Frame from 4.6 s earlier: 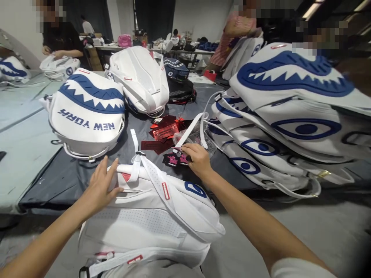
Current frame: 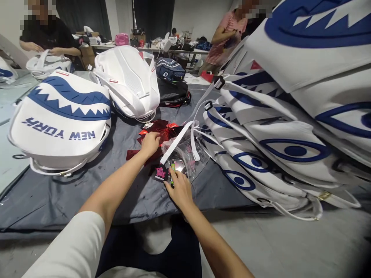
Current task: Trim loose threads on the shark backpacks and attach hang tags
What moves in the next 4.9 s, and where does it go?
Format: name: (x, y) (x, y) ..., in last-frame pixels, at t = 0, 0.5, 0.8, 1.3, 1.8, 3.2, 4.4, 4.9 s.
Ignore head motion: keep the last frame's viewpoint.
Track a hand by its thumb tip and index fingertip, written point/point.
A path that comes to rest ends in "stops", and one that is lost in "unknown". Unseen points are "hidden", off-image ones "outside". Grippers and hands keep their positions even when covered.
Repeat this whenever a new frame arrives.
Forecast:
green thread snips: (173, 168) (164, 178) stops
red hang tag with barcode card: hidden hidden hidden hidden (152, 137) outside (270, 213) (266, 229)
bunch of red foil hang tags: (158, 139) (156, 138) (148, 148) (134, 154) (136, 152) (143, 152) stops
left hand: (159, 138)/(160, 135) (167, 133)/(168, 133) (160, 137)/(160, 136) (142, 135)/(141, 135) (136, 132)/(136, 132) (358, 257)/(337, 259) (270, 213)/(271, 213) (264, 231)/(273, 223)
right hand: (167, 182)/(168, 170) (179, 139)/(177, 134) (168, 139)/(166, 137) (148, 139)/(148, 139) (160, 138)/(159, 140) (268, 205)/(261, 196) (300, 213)/(294, 216) (298, 215)/(293, 217)

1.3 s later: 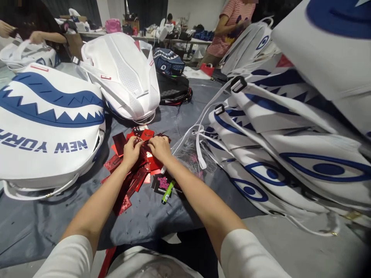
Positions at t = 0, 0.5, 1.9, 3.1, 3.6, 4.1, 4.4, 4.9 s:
red hang tag with barcode card: hidden (153, 143) outside (289, 229) (285, 247) (286, 238) (286, 230) (281, 240)
bunch of red foil hang tags: (133, 161) (136, 159) (144, 163) stops
left hand: (142, 140)/(141, 140) (134, 138)/(134, 137) outside (293, 232)/(291, 229) (282, 249)/(291, 238) (290, 232)/(283, 227) (289, 224)/(285, 226) (283, 227)/(284, 228)
right hand: (148, 144)/(149, 144) (162, 142)/(161, 145) (286, 218)/(277, 207) (326, 231)/(315, 231) (324, 234)/(315, 233) (322, 229)/(305, 225) (317, 232)/(301, 225) (298, 231)/(293, 233)

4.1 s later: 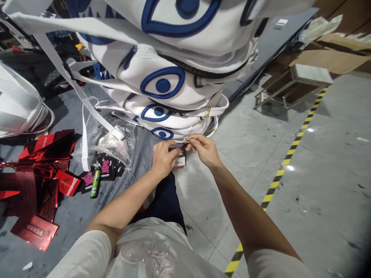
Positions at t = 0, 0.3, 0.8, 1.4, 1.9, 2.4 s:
red hang tag with barcode card: (180, 158) (180, 153) (181, 161) (184, 164) stops
right hand: (189, 139)/(187, 140) (188, 142)/(186, 142) (185, 148)/(185, 151) (184, 149)/(184, 154) stops

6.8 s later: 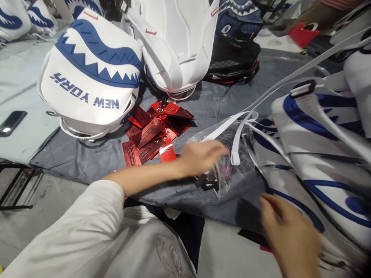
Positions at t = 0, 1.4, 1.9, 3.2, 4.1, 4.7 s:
red hang tag with barcode card: hidden (163, 145) (161, 145) (269, 236) (346, 260) outside
bunch of red foil hang tags: (155, 131) (152, 133) (151, 132) (164, 133) stops
left hand: (220, 149)/(223, 152) (166, 119)/(163, 120) (167, 118)/(164, 119) outside outside outside
right hand: (259, 201)/(255, 196) (173, 133)/(168, 131) (166, 131)/(168, 130) outside outside unknown

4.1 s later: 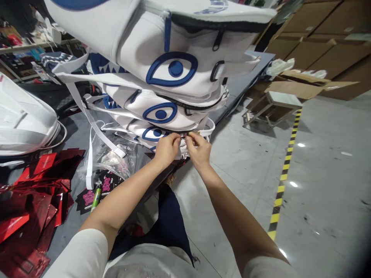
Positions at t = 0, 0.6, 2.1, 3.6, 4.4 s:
red hang tag with barcode card: (173, 161) (173, 162) (177, 158) hidden (182, 154)
left hand: (178, 139)/(183, 140) (178, 151)/(173, 137) (179, 144)/(180, 145) stops
right hand: (188, 137)/(186, 135) (205, 128)/(206, 133) (186, 141)/(184, 145) (174, 144)/(181, 142) (183, 142)/(185, 140)

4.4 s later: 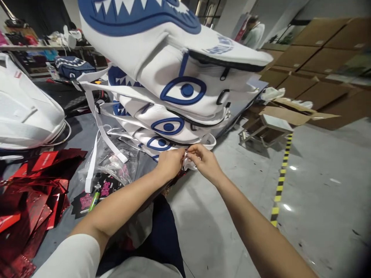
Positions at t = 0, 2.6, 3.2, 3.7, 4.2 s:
red hang tag with barcode card: (183, 166) hidden (171, 167) stops
red hang tag with barcode card: hidden hidden (22, 199) outside (147, 172)
bunch of red foil hang tags: (36, 197) (36, 197) (30, 207) (27, 202) (27, 202)
left hand: (182, 157)/(183, 158) (27, 190)/(34, 187) (28, 205)/(32, 208) (20, 203)/(28, 200) (160, 145)/(166, 141)
right hand: (186, 154)/(188, 152) (128, 166)/(131, 163) (31, 177)/(36, 174) (115, 162)/(115, 156) (195, 126)/(191, 131)

